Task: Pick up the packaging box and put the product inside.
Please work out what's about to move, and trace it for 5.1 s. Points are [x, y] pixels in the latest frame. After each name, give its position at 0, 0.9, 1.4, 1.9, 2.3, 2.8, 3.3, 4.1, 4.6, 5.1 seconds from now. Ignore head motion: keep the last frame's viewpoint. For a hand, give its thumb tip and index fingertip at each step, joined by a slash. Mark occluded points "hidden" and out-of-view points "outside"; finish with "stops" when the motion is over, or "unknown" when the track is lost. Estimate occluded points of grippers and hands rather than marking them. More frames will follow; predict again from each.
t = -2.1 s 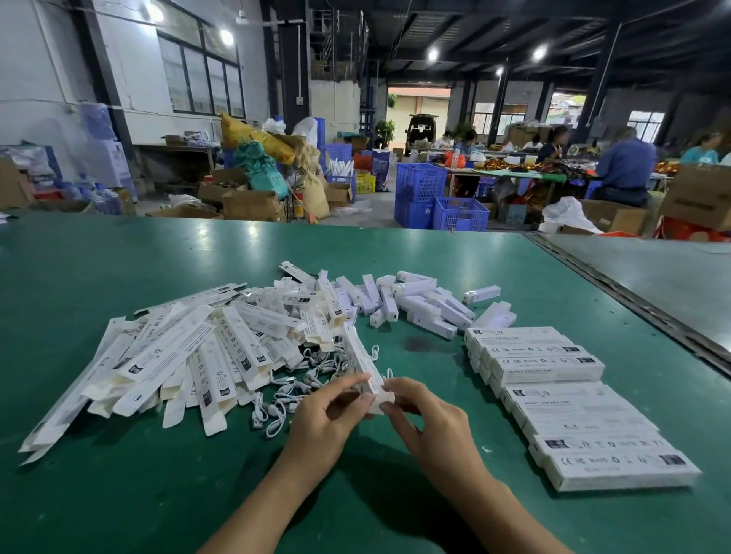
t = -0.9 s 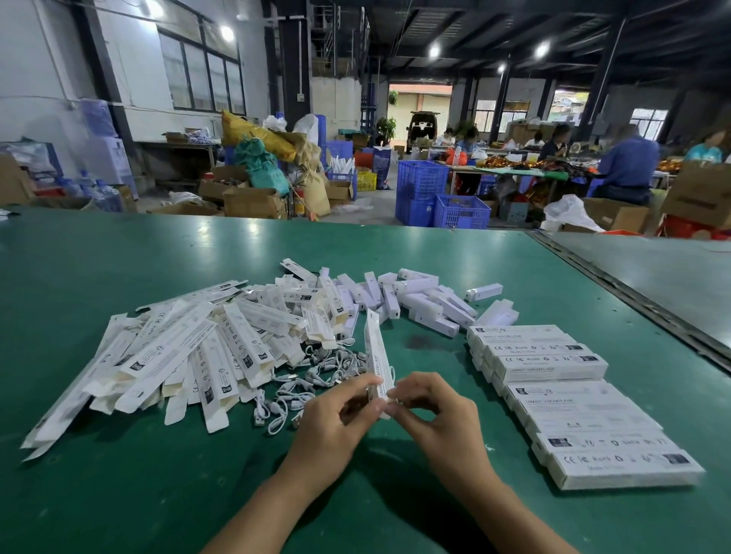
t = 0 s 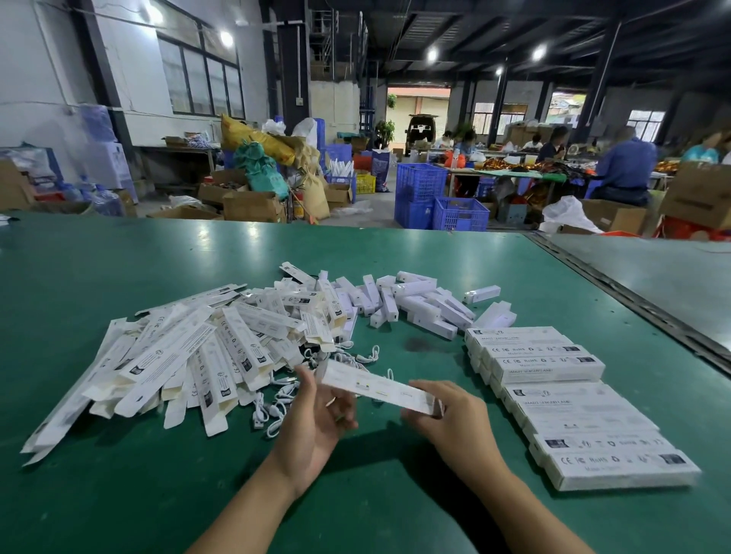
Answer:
long white printed packaging box: [379, 388] [298, 367] [293, 365] [291, 367] [298, 368] [302, 367] [296, 367] [305, 369] [306, 368] [319, 371]
white rectangular lamp product: hidden hidden hidden [405, 356] [405, 365] [405, 366] [402, 367] [407, 365] [399, 371] hidden
left hand: [311, 361]/[359, 377] [312, 359]/[314, 368] [306, 358]/[306, 359] [301, 359]/[306, 361] [309, 362]/[316, 363] [314, 362]/[321, 368] [309, 361]/[320, 364] [322, 364]/[329, 369] [320, 363]/[327, 365] [334, 369]/[345, 367]
right hand: [407, 416]/[404, 387] [371, 331]/[385, 316] [389, 320]/[405, 304] [428, 360]/[429, 359] [428, 372]/[432, 364] [427, 371]/[432, 364] [417, 375]/[433, 372] [424, 373]/[436, 368] [416, 379]/[426, 372] [389, 419]/[367, 385]

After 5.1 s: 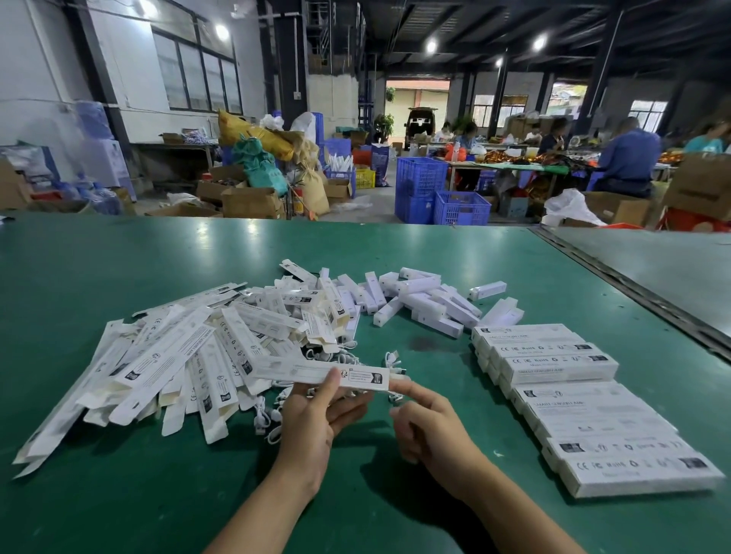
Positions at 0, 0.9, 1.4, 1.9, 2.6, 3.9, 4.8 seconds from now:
long white printed packaging box: [322, 374] [303, 372] [299, 371] [299, 372] [299, 371] [332, 375] [330, 376]
coiled white cable: [395, 396] [399, 389] [398, 389] [404, 412] [415, 406] [404, 395] hidden
left hand: [338, 371]/[349, 369] [315, 365]/[320, 375] [311, 366]/[321, 369] [312, 364]/[320, 370] [312, 365]/[319, 370] [344, 379]/[346, 374] [341, 372]/[345, 371]
right hand: [395, 423]/[372, 389] [410, 392]/[410, 394] [407, 400]/[399, 399] [410, 394]/[406, 393] [394, 417]/[412, 382] [392, 408]/[400, 370] [391, 402]/[397, 394]

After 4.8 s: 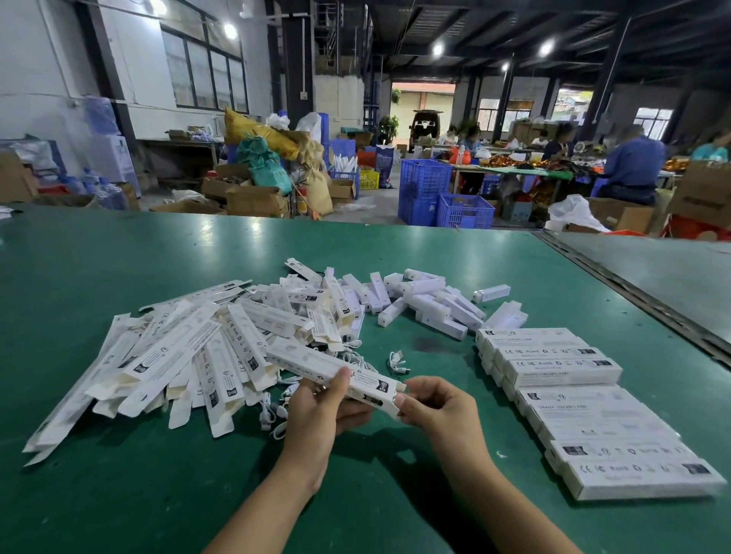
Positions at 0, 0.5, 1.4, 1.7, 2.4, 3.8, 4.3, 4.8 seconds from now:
long white printed packaging box: [336, 375] [354, 377] [351, 365] [353, 366] [355, 369] [360, 371] [362, 368] [446, 319]
left hand: [347, 371]/[351, 370] [362, 380]/[349, 367] [384, 397]/[368, 358] [377, 393]/[369, 367] [372, 384]/[379, 372] [362, 378]/[296, 327] [340, 371]/[308, 329] [331, 368]/[312, 341]
right hand: [395, 402]/[402, 394] [393, 418]/[410, 422] [393, 406]/[394, 397] [393, 424]/[376, 398] [385, 403]/[387, 390] [413, 381]/[403, 373] [411, 381]/[420, 360] [434, 373]/[423, 372]

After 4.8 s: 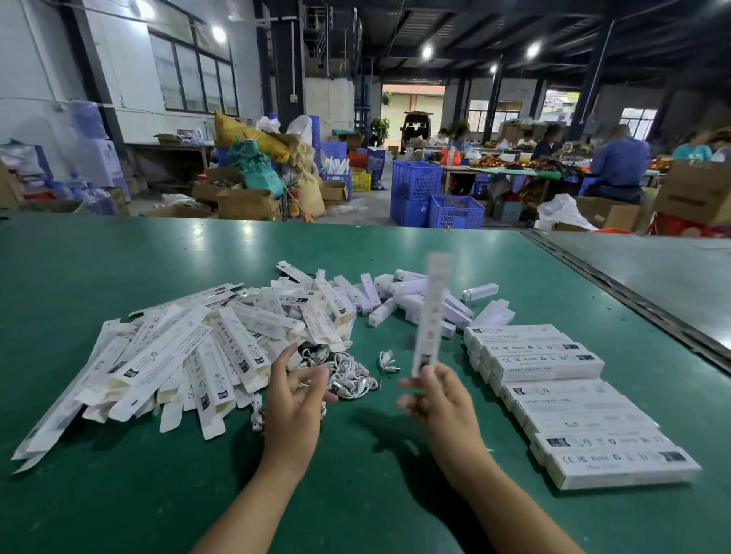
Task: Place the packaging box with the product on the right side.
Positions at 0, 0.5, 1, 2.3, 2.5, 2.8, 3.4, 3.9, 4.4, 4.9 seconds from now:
long white printed packaging box: [432, 316] [537, 380] [566, 379] stops
long white printed packaging box: [216, 368] [216, 368] [216, 368] [216, 363] [246, 347] [288, 344] [368, 358] [337, 382] [341, 408] [355, 367]
left hand: [321, 368]/[302, 341] [327, 375]/[308, 348] [328, 378]/[309, 350] [261, 389]/[247, 389] [254, 384]/[247, 383] [276, 364]/[259, 386] [347, 379]/[343, 377] [327, 367]/[314, 347] [291, 357]/[310, 351] [322, 365]/[300, 345]
right hand: [422, 369]/[412, 369] [496, 374]/[480, 381] [498, 385]/[471, 383] [481, 374]/[474, 383] [478, 373]/[469, 382] [470, 368]/[460, 380] [369, 397]/[347, 374] [368, 400]/[353, 385] [357, 425]/[356, 407] [374, 398]/[381, 382]

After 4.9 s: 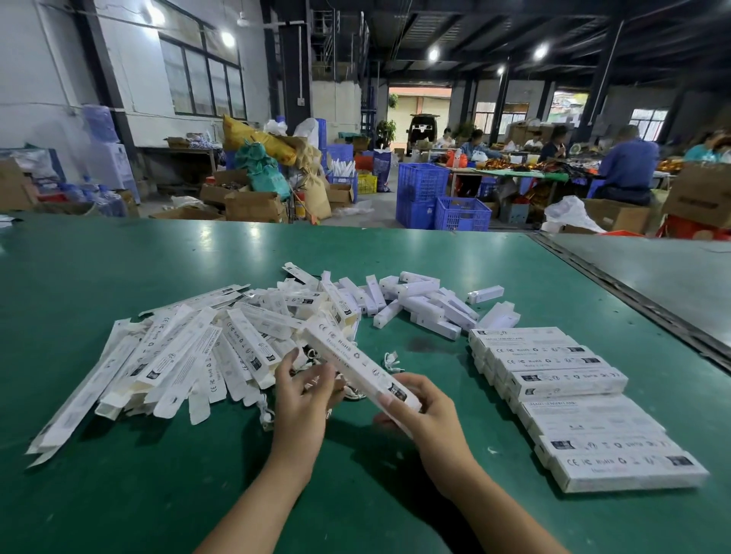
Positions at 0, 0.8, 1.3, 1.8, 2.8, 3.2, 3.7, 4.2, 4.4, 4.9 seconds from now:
long white printed packaging box: [360, 368] [353, 361] [351, 356] [346, 342] [351, 350] [356, 349] [373, 357] [369, 380] [343, 380] [287, 373]
left hand: [328, 366]/[306, 346] [378, 403]/[356, 355] [380, 411]/[369, 365] [364, 400]/[363, 360] [360, 389]/[364, 365] [380, 404]/[370, 367] [373, 402]/[382, 378] [313, 360]/[348, 362] [371, 402]/[363, 368] [319, 369]/[315, 363]
right hand: [378, 398]/[385, 383] [403, 402]/[382, 366] [383, 403]/[380, 379] [388, 419]/[366, 393] [386, 402]/[377, 389] [385, 402]/[382, 394] [382, 410]/[383, 374] [405, 405]/[402, 377] [381, 418]/[374, 402] [428, 378]/[413, 359]

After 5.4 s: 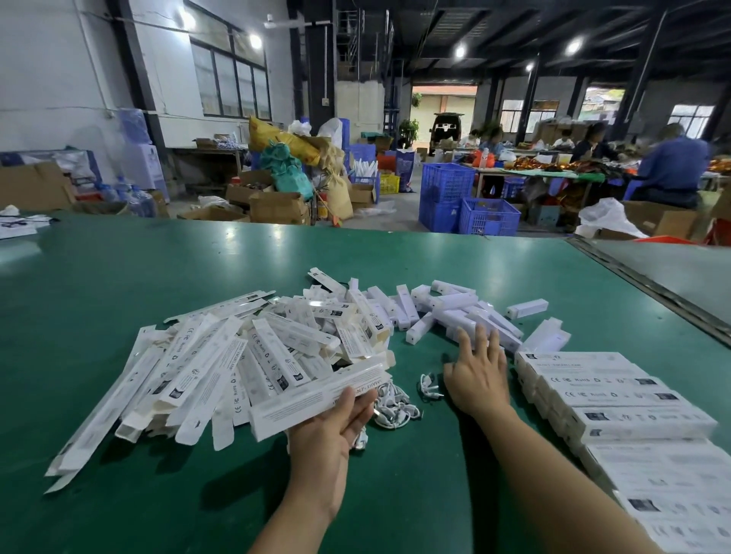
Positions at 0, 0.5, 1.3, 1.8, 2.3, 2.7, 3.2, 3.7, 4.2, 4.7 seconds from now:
long white printed packaging box: [320, 397] [322, 394] [325, 393] [320, 388] [337, 388] [348, 397] [354, 400] [361, 399] [317, 389] [317, 389]
white rectangular lamp product: [471, 339] [465, 339] [456, 399] [453, 403] [453, 420] [446, 401] [432, 408] hidden hidden hidden
white rectangular lamp product: [457, 320] [457, 320] [459, 375] [479, 396] stops
left hand: [352, 392]/[343, 370] [354, 394]/[349, 371] [350, 390]/[352, 374] [346, 388]/[349, 381] [357, 392]/[354, 386] [378, 406]/[373, 393] [384, 411]/[375, 392] [384, 409]/[379, 392] [342, 390]/[330, 379] [342, 391]/[331, 381]
right hand: [453, 362]/[462, 328] [457, 352]/[468, 321] [458, 396]/[486, 366] [470, 413]/[483, 388] [453, 420]/[469, 391] [473, 402]/[471, 393] [444, 420]/[436, 412] [448, 459]/[417, 415] [421, 397]/[417, 371] [417, 400]/[415, 395]

